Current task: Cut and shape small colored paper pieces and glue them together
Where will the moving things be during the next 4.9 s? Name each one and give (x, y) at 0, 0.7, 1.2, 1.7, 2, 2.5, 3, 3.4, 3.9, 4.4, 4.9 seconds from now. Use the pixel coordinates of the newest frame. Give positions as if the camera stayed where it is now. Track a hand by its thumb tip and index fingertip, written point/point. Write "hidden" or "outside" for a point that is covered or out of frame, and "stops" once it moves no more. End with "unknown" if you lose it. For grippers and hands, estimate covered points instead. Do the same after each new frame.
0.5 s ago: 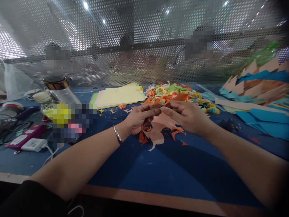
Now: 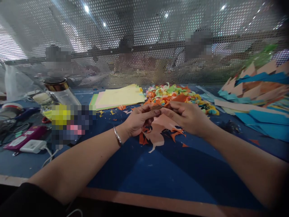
orange paper sheet: (173, 99) (168, 99) (169, 98) (169, 99) (169, 99) (170, 99) (169, 98) (168, 99) stops
left hand: (163, 110)/(159, 112) (162, 110)/(157, 110) (160, 109)/(159, 110) (161, 110)/(159, 110) (161, 109)/(159, 110) (163, 110)/(160, 111) (162, 111)/(159, 111) (163, 114)/(157, 115) (160, 114)/(154, 117) (158, 115)/(158, 116) (156, 116)/(155, 118)
right hand: (160, 109)/(170, 117) (161, 109)/(175, 118) (161, 110)/(176, 118) (161, 110)/(175, 118) (161, 111)/(175, 118) (161, 110)/(175, 118) (162, 110)/(175, 118) stops

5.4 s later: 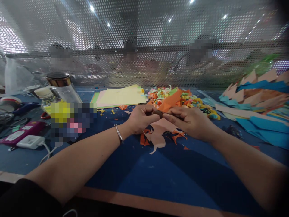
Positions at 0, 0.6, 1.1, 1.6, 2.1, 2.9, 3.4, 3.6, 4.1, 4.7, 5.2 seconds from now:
dark red-handled scissors: (172, 114) (172, 115) (172, 115) (171, 116) (171, 115) (171, 114) (173, 110) (174, 110) (172, 115) (170, 120) (173, 124)
orange paper sheet: (170, 102) (169, 102) (168, 102) (168, 102) (167, 102) (167, 103) (164, 102) (162, 101) (163, 106) stops
brownish oval paper template: (158, 113) (157, 114) (158, 114) (157, 115) (157, 115) (157, 116) (156, 109) (155, 108) (152, 117) (153, 121) hidden
left hand: (158, 118)/(157, 120) (158, 119)/(155, 121) (159, 120)/(153, 121) (158, 121)/(152, 121) (159, 121)/(152, 121) (159, 121)/(155, 122) (158, 112)/(157, 113) (158, 110)/(153, 112) (158, 123)/(158, 122) (155, 127)/(155, 121) (158, 135)/(159, 131)
right hand: (162, 116)/(176, 123) (162, 116)/(175, 124) (162, 117)/(174, 124) (161, 115)/(175, 124) (161, 115)/(174, 123) (163, 113)/(180, 121) (165, 109)/(178, 118) (165, 109)/(176, 118) (162, 117)/(178, 121) (164, 124)/(176, 126) (165, 125)/(174, 126)

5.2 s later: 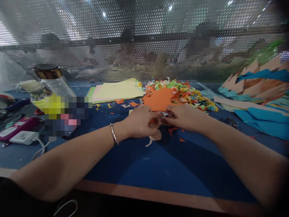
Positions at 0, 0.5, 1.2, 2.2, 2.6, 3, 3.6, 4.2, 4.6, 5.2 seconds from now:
dark red-handled scissors: (169, 117) (169, 118) (171, 125) stops
peach paper oval: (155, 134) (156, 136) (152, 111) (156, 106) (154, 106) (154, 107) (155, 108) (157, 107) (158, 108) (160, 106)
left hand: (154, 128)/(155, 124) (154, 135)/(155, 132) (155, 106)/(149, 107) unknown
right hand: (162, 118)/(171, 119) (161, 118)/(168, 118) (161, 112)/(165, 109) (162, 109)/(164, 112) (160, 109)/(163, 112) (158, 109)/(163, 112) (159, 108)/(163, 110) (157, 109)/(166, 112) (158, 109)/(165, 113) (160, 108)/(169, 113)

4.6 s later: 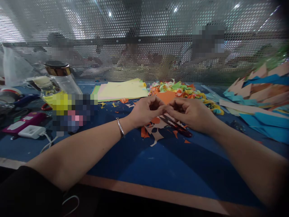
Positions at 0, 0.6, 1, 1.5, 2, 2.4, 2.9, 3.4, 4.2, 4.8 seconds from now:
left hand: (173, 115)/(162, 109) (167, 109)/(160, 107) (161, 103)/(157, 102) (166, 119)/(164, 114) (162, 103)/(156, 104) (165, 104)/(156, 104) (171, 104)/(168, 102) (172, 109)/(167, 105) (174, 108)/(166, 107) (177, 110)/(164, 108)
right hand: (164, 109)/(170, 114) (166, 109)/(175, 114) (170, 110)/(175, 113) (167, 115)/(173, 117) (164, 113)/(165, 111) (166, 111)/(165, 112) (167, 108)/(170, 110) stops

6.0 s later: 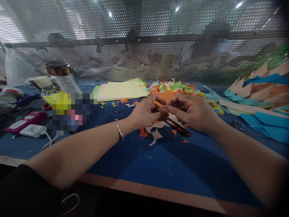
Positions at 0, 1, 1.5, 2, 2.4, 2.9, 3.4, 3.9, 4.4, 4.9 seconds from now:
peach paper oval: (164, 108) (163, 109) (164, 108) (161, 124) stops
orange paper oval: (155, 121) (155, 121) (155, 121) (154, 118) (154, 116) (155, 118) (155, 119) (158, 109) stops
left hand: (172, 115)/(163, 106) (174, 114)/(169, 104) (167, 107)/(165, 98) (153, 123)/(156, 119) (154, 124)/(156, 119) (153, 122)/(155, 118) (152, 123)/(156, 120) (163, 115)/(159, 105) (166, 111)/(162, 109) (162, 107)/(158, 107)
right hand: (164, 108)/(169, 110) (164, 108)/(171, 112) (166, 106)/(173, 110) (164, 125)/(169, 127) (163, 128)/(167, 128) (164, 129)/(168, 129) (162, 118)/(168, 120) (165, 114)/(167, 112) (167, 114)/(166, 114) (165, 112)/(166, 114)

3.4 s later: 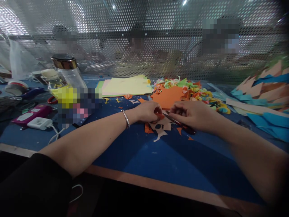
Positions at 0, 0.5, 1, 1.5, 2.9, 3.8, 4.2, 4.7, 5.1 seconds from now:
orange paper oval: (159, 115) (164, 105) (167, 107) (165, 107) (164, 107) (171, 104) stops
left hand: (156, 120)/(160, 117) (169, 112)/(164, 101) (172, 108)/(168, 105) (167, 103)/(164, 103) (167, 106)/(164, 104) (175, 104)/(169, 103) (173, 101)/(167, 102) (173, 103)/(169, 101) (170, 106)/(166, 99)
right hand: (167, 115)/(173, 117) (171, 110)/(172, 109) (173, 111)/(172, 111) (171, 109)/(172, 110) (170, 110)/(170, 112) (174, 103)/(177, 106) (171, 104)/(173, 106) (172, 104)/(175, 108) (171, 104)/(176, 109)

